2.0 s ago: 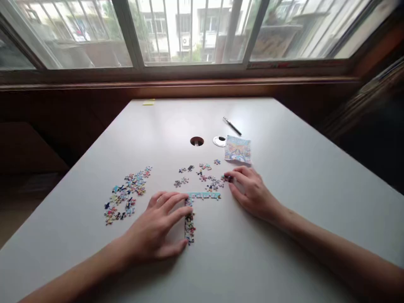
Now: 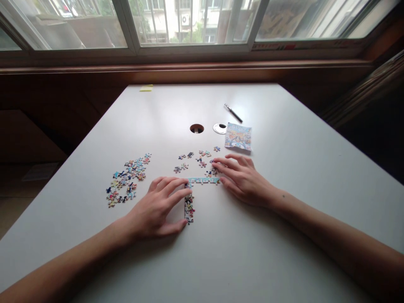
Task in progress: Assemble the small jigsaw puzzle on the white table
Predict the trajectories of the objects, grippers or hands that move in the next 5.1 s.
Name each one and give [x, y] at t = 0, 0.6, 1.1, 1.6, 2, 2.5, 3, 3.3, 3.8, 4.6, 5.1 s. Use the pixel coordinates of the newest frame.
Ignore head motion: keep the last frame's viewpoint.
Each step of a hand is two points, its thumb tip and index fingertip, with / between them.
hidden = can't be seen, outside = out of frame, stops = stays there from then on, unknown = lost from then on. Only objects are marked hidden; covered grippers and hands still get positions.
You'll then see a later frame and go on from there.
dark multicolored puzzle piece: [202, 164] [202, 164] [208, 163] [208, 162] [210, 161] [204, 187] [190, 224] stops
right hand: [223, 179]/[211, 166] [220, 179]/[210, 166] [221, 176]/[211, 164] [223, 174]/[213, 166] [214, 158]/[214, 158] [208, 187]/[206, 187] [197, 226]/[194, 230] [197, 227]/[192, 231] [199, 225]/[195, 232] [221, 157]/[224, 159] [229, 149]/[231, 150]

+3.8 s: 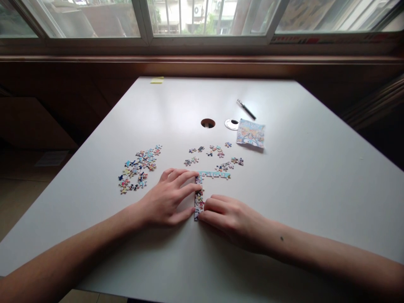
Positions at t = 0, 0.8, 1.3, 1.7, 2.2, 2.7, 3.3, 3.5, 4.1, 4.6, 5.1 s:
right hand: [209, 217]/[205, 224] [235, 152]/[237, 154] [243, 144]/[244, 146] [245, 144]/[243, 144] [232, 173]/[228, 176] [232, 173]/[229, 176] [231, 173]/[229, 177] [231, 173]/[229, 177] [233, 172]/[229, 175] [249, 155]/[242, 155] [243, 161]/[238, 159]

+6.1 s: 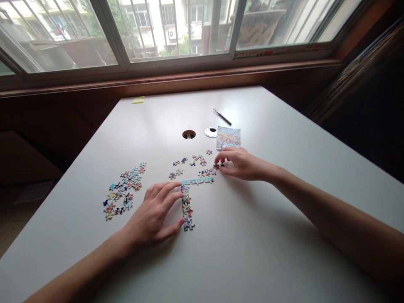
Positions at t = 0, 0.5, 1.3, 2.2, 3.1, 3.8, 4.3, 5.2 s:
right hand: [222, 168]/[217, 166] [222, 169]/[216, 166] [222, 169]/[217, 166] [222, 169]/[216, 166] [224, 168]/[225, 163] [230, 177]/[239, 171] [207, 149]/[208, 151] [212, 152]/[208, 147]

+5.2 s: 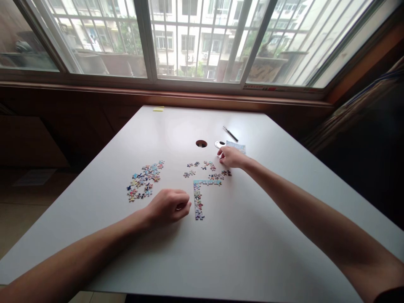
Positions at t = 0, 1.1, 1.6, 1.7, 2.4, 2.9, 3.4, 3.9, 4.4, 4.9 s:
blue puzzle edge piece: [220, 157] [204, 208] [202, 218] stops
left hand: [188, 204]/[177, 209] [199, 219]/[205, 221] [197, 225]/[202, 225] [197, 226]/[203, 225] [197, 224]/[200, 224] [196, 223]/[200, 222] [196, 218]/[201, 187] [197, 222]/[202, 189] [185, 203]/[188, 204] [185, 203]/[187, 205]
right hand: [221, 161]/[217, 156] [207, 211]/[209, 204] [212, 213]/[204, 216] [211, 212]/[204, 216] [211, 212]/[205, 216] [212, 209]/[207, 212] [230, 188]/[223, 184] [229, 190]/[220, 184] [234, 189]/[237, 191] [235, 189]/[241, 193]

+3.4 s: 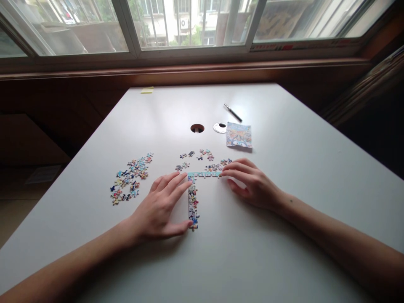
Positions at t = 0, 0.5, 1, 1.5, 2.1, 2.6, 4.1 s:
left hand: [189, 221]/[194, 185] [191, 225]/[195, 186] [175, 205]/[179, 206] stops
right hand: [230, 182]/[221, 178] [229, 184]/[218, 179] [235, 182]/[239, 185] [236, 183]/[243, 187] [236, 183]/[242, 187] [235, 183]/[241, 187] [236, 171]/[235, 162]

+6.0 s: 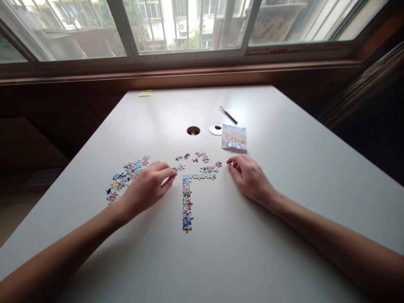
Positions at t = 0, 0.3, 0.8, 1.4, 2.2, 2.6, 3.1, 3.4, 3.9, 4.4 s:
blue and yellow puzzle corner piece: [179, 158] [180, 157] [178, 155] [180, 185] [188, 233] [188, 235] [189, 235] [190, 234] [190, 232] [189, 231]
left hand: [176, 176]/[179, 179] [182, 158]/[185, 160] [179, 158]/[182, 156] [180, 187]/[182, 183] [189, 242]/[192, 233] [185, 235]/[189, 234] [187, 240]/[191, 228] [190, 231]/[193, 194] [187, 235]/[195, 194] [186, 230]/[195, 192]
right hand: [232, 167]/[228, 165] [233, 168]/[230, 166] [233, 169]/[229, 166] [227, 183]/[223, 182] [212, 244]/[191, 233] [212, 245]/[192, 234] [213, 239]/[198, 228] [221, 188]/[213, 180] [220, 191]/[210, 178] [220, 191]/[210, 177]

